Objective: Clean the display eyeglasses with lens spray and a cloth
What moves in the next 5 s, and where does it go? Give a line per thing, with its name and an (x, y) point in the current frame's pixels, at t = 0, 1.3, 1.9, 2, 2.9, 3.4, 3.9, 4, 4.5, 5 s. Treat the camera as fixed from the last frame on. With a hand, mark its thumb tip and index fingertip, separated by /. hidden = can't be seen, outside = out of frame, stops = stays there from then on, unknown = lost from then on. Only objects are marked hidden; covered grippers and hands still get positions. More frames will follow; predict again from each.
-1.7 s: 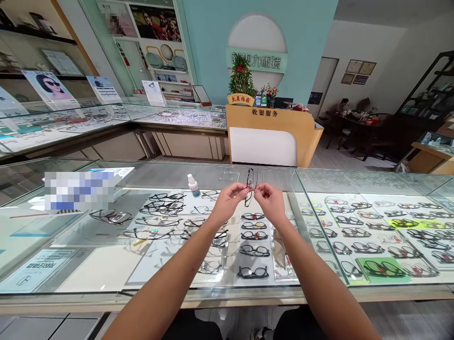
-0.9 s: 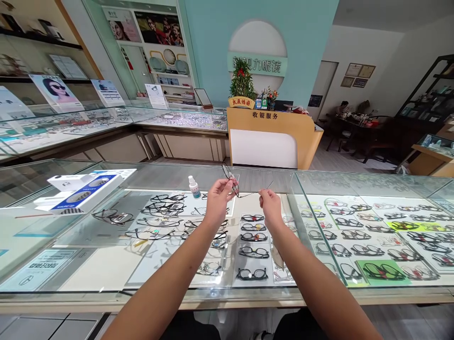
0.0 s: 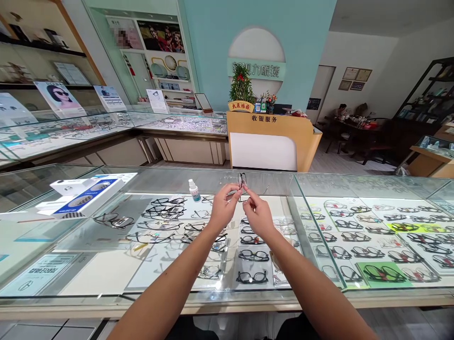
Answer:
thin wire-frame eyeglasses: (241, 186) (248, 193) (251, 194) (252, 193) (259, 188) (249, 196) (241, 198) (243, 197) (256, 192) (255, 192)
small lens spray bottle: (194, 191) (194, 191) (194, 191) (194, 191) (219, 183) (224, 193) (232, 194) (233, 195) (237, 200) (193, 183)
left hand: (242, 191)/(242, 191) (247, 195)/(242, 195) (241, 190)/(234, 197) (225, 182)/(220, 187) (219, 177)/(221, 173) (220, 178)/(230, 195) (234, 186)/(237, 199) (234, 186)/(236, 199) (239, 190)/(239, 204) (200, 187)/(197, 184)
right hand: (245, 203)/(240, 188) (247, 195)/(242, 196) (249, 195)/(245, 199) (251, 194)/(246, 198) (259, 188)/(255, 193) (249, 194)/(247, 200) (242, 200)/(240, 208) (244, 198)/(241, 205) (256, 188)/(252, 193) (256, 190)/(253, 194)

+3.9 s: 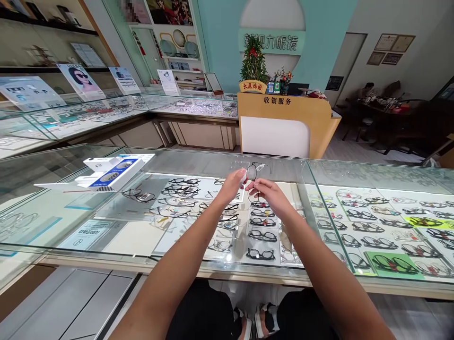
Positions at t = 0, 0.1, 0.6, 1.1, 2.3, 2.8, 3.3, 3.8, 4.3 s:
thin wire-frame eyeglasses: (252, 180) (255, 180) (267, 176) (266, 176) (289, 164) (287, 164) (284, 166) (256, 182) (256, 180)
small lens spray bottle: (243, 177) (244, 177) (248, 182) (205, 164) (207, 172) stops
beige cleaning cloth: (285, 237) (285, 237) (285, 237) (285, 237) (285, 237) (294, 225) (272, 208) (254, 173) (254, 170)
left hand: (245, 168)/(247, 182) (245, 168)/(247, 181) (250, 172)/(250, 186) (211, 169)/(209, 166) (258, 183)/(256, 181) (288, 226)/(280, 222) (269, 196)/(263, 197) (247, 167)/(241, 170) (249, 169)/(250, 176)
right hand: (253, 182)/(250, 190) (255, 181)/(252, 188) (267, 171)/(264, 177) (267, 173)/(264, 178) (291, 162)/(287, 164) (289, 161)/(285, 165) (285, 163)/(282, 167) (257, 182)/(255, 188) (257, 181)/(256, 188)

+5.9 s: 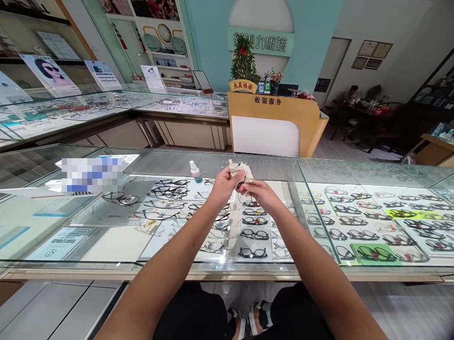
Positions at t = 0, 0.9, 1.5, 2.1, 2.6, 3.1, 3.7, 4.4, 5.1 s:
thin wire-frame eyeglasses: (241, 185) (242, 183) (242, 182) (245, 179) (259, 172) (253, 171) (252, 172) stops
beige cleaning cloth: (242, 174) (242, 174) (242, 173) (240, 174) (247, 185) (250, 185) (246, 183) (245, 181) (246, 179)
left hand: (245, 171)/(243, 174) (243, 172)/(243, 176) (243, 173)/(243, 174) (234, 164)/(239, 169) (248, 176)/(250, 183) (255, 182)/(255, 182) (253, 178)/(252, 183) (253, 182)/(251, 181) (247, 176)/(249, 177)
right hand: (242, 185)/(239, 191) (246, 181)/(244, 185) (246, 181)/(243, 185) (249, 178)/(247, 183) (259, 171)/(256, 174) (255, 171)/(253, 173) (254, 172)/(259, 192) (252, 175)/(252, 185) (256, 176)/(253, 179)

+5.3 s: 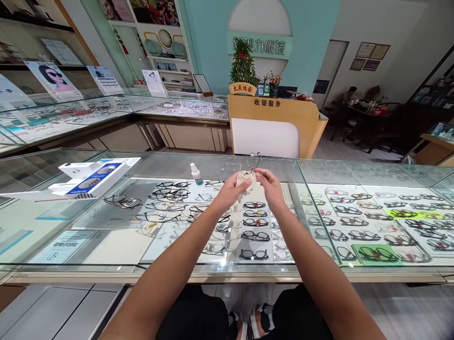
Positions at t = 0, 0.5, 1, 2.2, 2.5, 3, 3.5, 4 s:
thin wire-frame eyeglasses: (250, 171) (253, 173) (252, 173) (253, 174) (253, 176) (252, 176) (273, 163) (276, 161)
beige cleaning cloth: (245, 180) (247, 185) (247, 184) (247, 186) (250, 187) (247, 186) (250, 189) (274, 229)
left hand: (251, 180)/(250, 178) (250, 177)/(251, 184) (251, 177)/(251, 184) (253, 179)/(251, 185) (251, 177)/(250, 187) (246, 172)/(246, 185) (250, 186)/(250, 190) (272, 216)/(270, 212)
right hand: (257, 173)/(254, 171) (255, 175)/(251, 175) (253, 177)/(250, 178) (254, 176)/(252, 178) (255, 175)/(255, 176) (255, 175)/(255, 177) (276, 164)/(277, 169) (279, 162)/(280, 167)

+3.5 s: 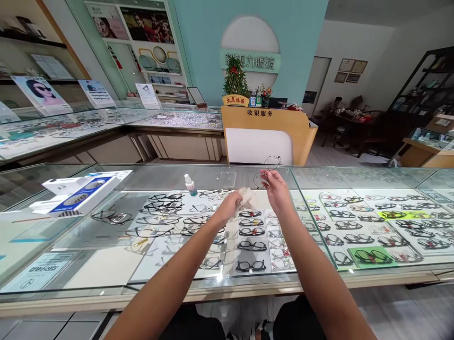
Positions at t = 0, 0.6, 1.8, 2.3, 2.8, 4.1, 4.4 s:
thin wire-frame eyeglasses: (266, 172) (268, 169) (244, 179) (251, 129) stops
beige cleaning cloth: (245, 198) (270, 237) stops
left hand: (244, 195)/(244, 199) (267, 224)/(265, 220) (239, 186)/(226, 175) (240, 140)/(214, 118) (240, 143)/(219, 123) (237, 143)/(225, 120) (238, 144)/(225, 120)
right hand: (268, 173)/(269, 177) (271, 171)/(273, 176) (278, 172)/(273, 183) (311, 124)/(300, 128) (264, 152)/(272, 124) (265, 144)/(272, 122) (266, 144)/(272, 124)

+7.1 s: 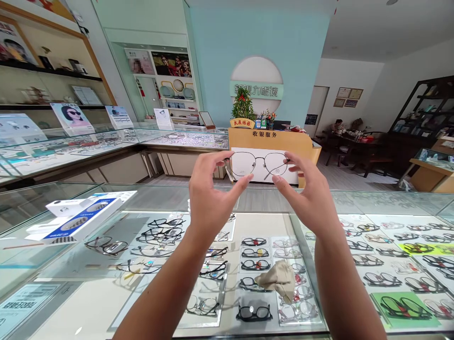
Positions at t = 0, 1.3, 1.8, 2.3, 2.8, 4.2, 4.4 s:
thin wire-frame eyeglasses: (260, 163) (261, 163) (261, 164) (264, 169) (269, 186) (249, 176) (227, 191)
left hand: (249, 174)/(234, 154) (248, 173)/(232, 151) (249, 173)/(233, 151) (253, 177)/(245, 155) (257, 189)/(261, 170) (254, 183)/(253, 186) (231, 196)/(229, 201)
right hand: (276, 177)/(283, 155) (293, 164)/(282, 157) (295, 164)/(282, 158) (293, 165)/(281, 161) (273, 184)/(272, 190) (253, 183)/(247, 183) (231, 202)/(223, 200)

